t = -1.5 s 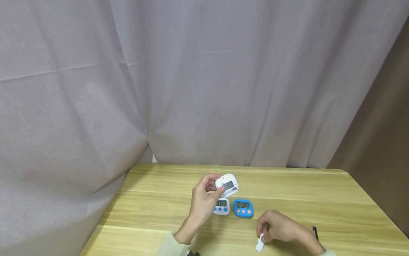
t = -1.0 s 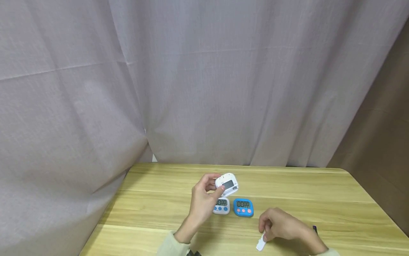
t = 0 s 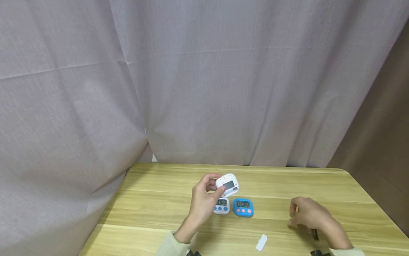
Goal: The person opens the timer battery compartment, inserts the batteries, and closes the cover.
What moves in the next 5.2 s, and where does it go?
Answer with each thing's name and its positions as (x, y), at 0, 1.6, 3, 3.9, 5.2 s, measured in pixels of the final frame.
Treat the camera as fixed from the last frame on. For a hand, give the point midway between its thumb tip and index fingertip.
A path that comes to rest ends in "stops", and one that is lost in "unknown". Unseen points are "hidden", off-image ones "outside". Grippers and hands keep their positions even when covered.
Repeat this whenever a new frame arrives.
black battery: (315, 234) (315, 234) (320, 236) (292, 221) (265, 201)

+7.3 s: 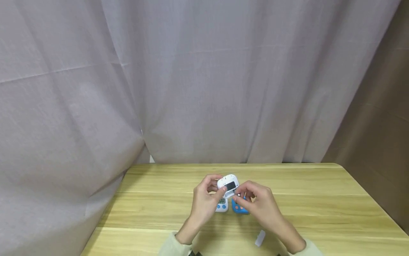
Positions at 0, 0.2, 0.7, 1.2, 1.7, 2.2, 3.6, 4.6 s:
right hand: (241, 196) (238, 197) (236, 198) (239, 186) (238, 187) (238, 186) (239, 185) (251, 204)

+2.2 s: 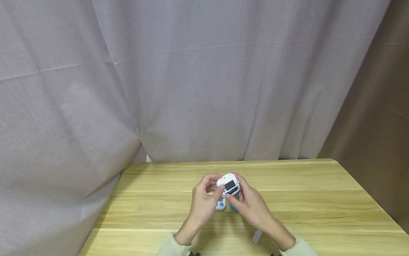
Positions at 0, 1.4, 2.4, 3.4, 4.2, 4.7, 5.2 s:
white battery cover: (257, 236) (257, 236) (257, 236) (256, 237) (252, 231) (252, 231) (250, 224)
right hand: (235, 184) (237, 183) (249, 202) (260, 232) (261, 229) (261, 230) (259, 228)

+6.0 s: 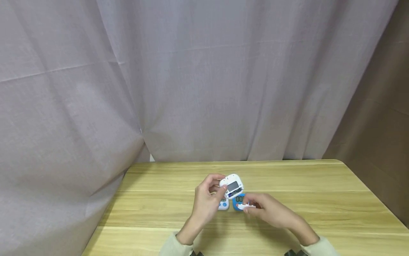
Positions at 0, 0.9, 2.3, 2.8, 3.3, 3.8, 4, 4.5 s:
white battery cover: (246, 206) (241, 200) (241, 196) (240, 195) (241, 195) (240, 196) (240, 194) hidden
right hand: (250, 209) (248, 201) (245, 194) (245, 192) (246, 192) (246, 192) (246, 190) (244, 187)

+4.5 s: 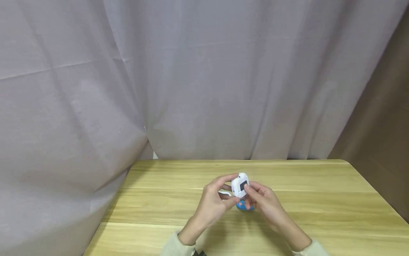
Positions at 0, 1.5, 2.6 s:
white digital timer: (240, 185) (219, 176) (207, 179)
left hand: (245, 187) (229, 175) (216, 180)
right hand: (248, 186) (229, 179) (219, 176)

